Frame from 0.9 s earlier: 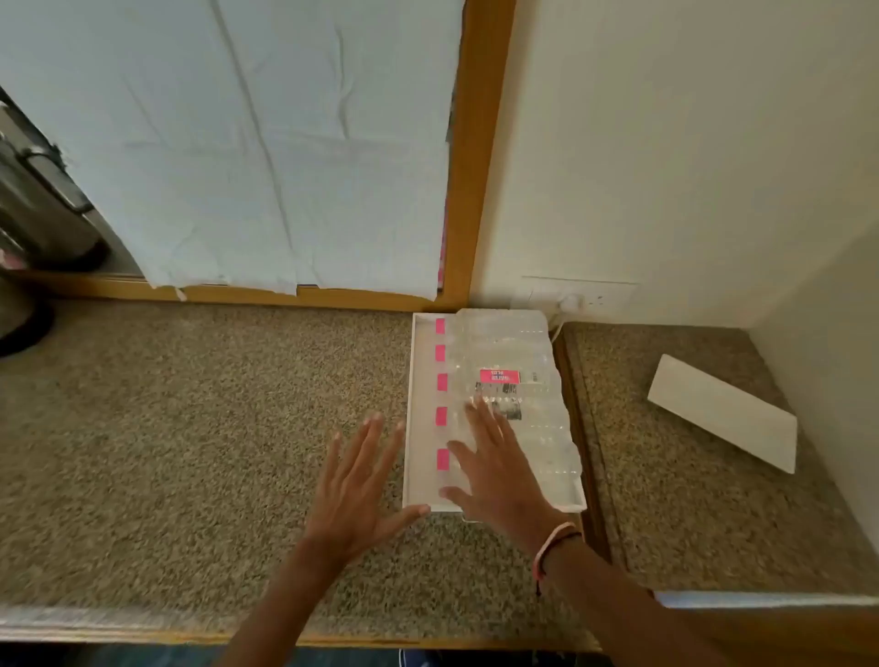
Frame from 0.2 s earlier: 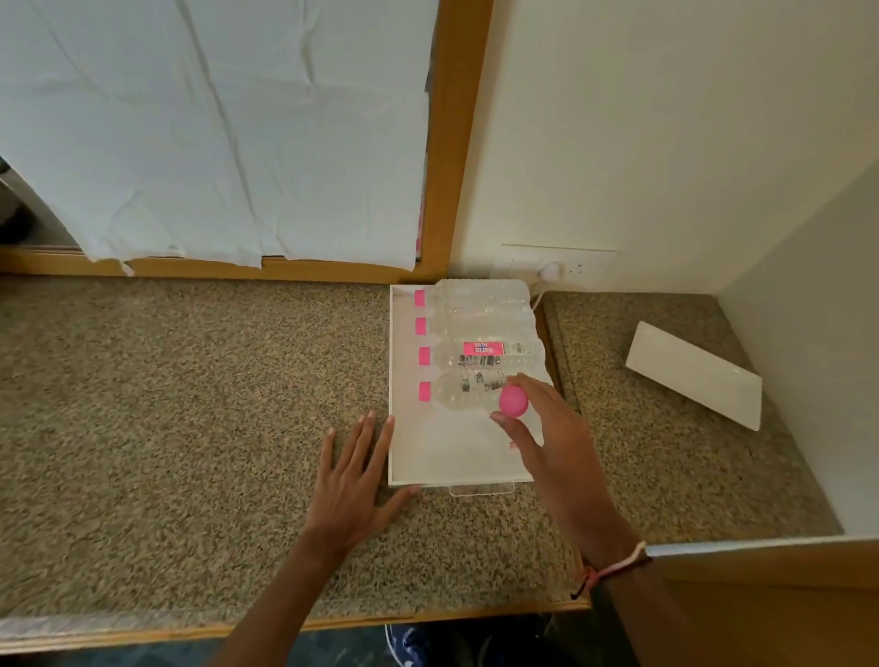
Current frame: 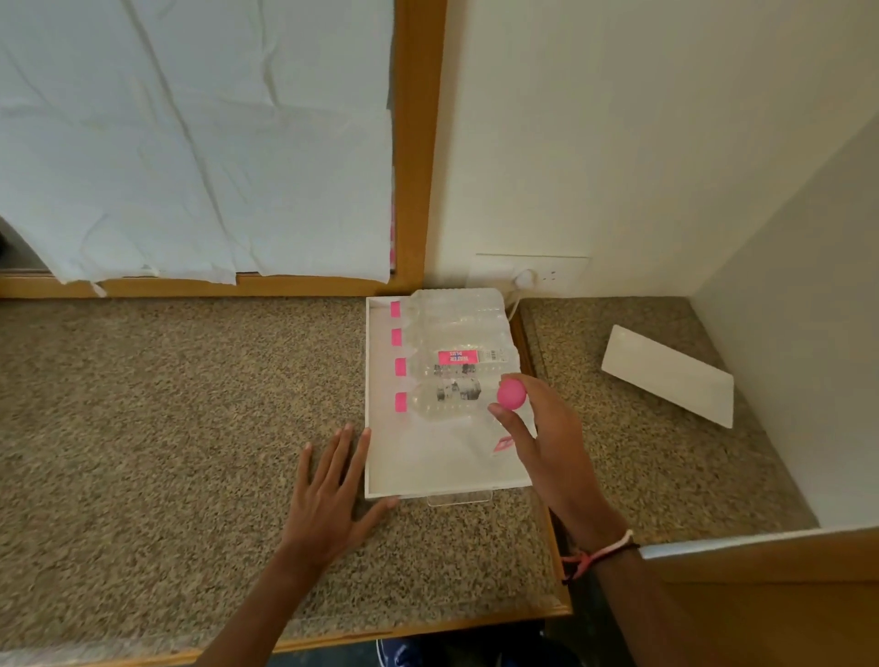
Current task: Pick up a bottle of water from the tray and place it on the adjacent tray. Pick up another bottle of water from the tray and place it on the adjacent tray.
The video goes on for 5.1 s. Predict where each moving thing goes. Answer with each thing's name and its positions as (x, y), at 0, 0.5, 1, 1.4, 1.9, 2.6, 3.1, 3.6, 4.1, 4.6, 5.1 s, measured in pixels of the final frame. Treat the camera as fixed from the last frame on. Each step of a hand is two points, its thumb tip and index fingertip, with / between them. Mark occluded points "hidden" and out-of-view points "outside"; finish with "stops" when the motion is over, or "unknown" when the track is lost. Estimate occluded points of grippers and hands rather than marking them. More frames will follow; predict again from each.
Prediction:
clear water bottle with pink cap: (497, 424) (605, 353) (685, 324) (670, 332) stops
clear water bottle with pink cap: (459, 396) (459, 396) (459, 396) (459, 396) (459, 396) (459, 396) (459, 396) (469, 392) (470, 387) (589, 351) (785, 320)
left hand: (394, 501)/(364, 443) (520, 430)/(474, 360) (653, 400)/(604, 339) (641, 405)/(591, 362) (642, 409)/(590, 362) (574, 387)/(522, 326) (418, 427)/(361, 372) (376, 448)/(347, 411) (377, 446)/(351, 416) (479, 414)/(431, 352) (640, 396)/(591, 335)
right hand: (495, 404)/(499, 381) (626, 323)/(631, 304) (700, 300)/(701, 292) (682, 309)/(684, 305) (681, 305)/(683, 300) (625, 281)/(632, 250) (430, 383)/(434, 354) (411, 416)/(413, 393) (467, 365)/(475, 339) (614, 326)/(621, 297) (815, 293)/(830, 271)

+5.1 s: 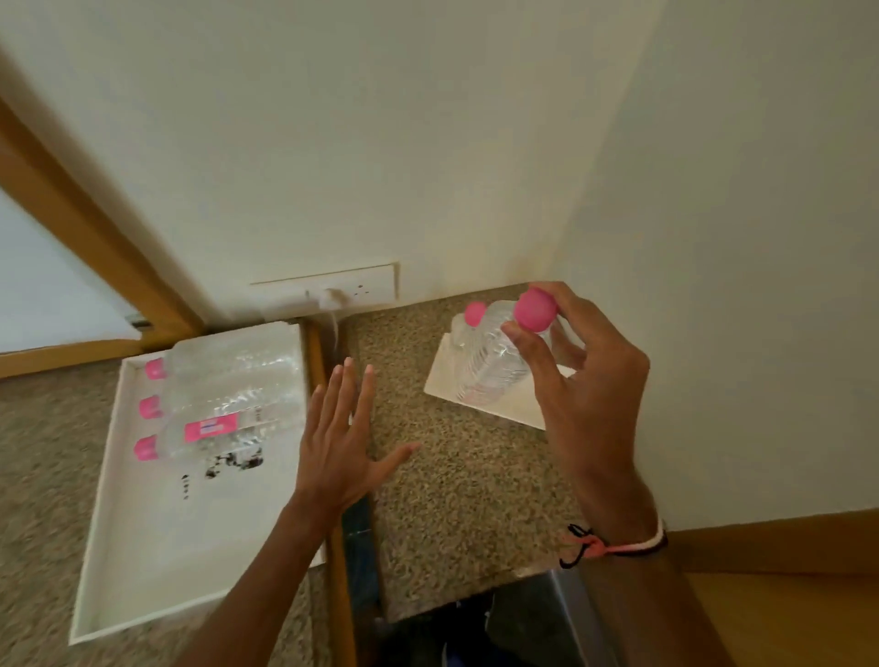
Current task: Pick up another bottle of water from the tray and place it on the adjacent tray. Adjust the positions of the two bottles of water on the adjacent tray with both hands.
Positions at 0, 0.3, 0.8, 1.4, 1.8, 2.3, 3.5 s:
clear water bottle with pink cap: (467, 334) (467, 334) (467, 334) (467, 334) (467, 334) (467, 334) (445, 387)
clear water bottle with pink cap: (500, 352) (567, 351) (559, 367) (555, 361) (555, 361) (555, 361) (531, 363)
small white rectangular tray: (503, 385) (503, 385) (503, 385) (503, 385) (501, 383) (490, 388) (478, 395)
left hand: (416, 441)/(368, 370) (458, 432)/(414, 371) (461, 430)/(419, 373) (415, 382)/(416, 364) (435, 366)/(442, 357) (423, 391)/(426, 381) (462, 418)/(420, 381)
right hand: (510, 319)/(534, 284) (579, 327)/(598, 298) (562, 346)/(577, 326) (605, 369)/(615, 351) (560, 413)/(559, 415) (555, 399)/(554, 406) (503, 413)/(519, 364)

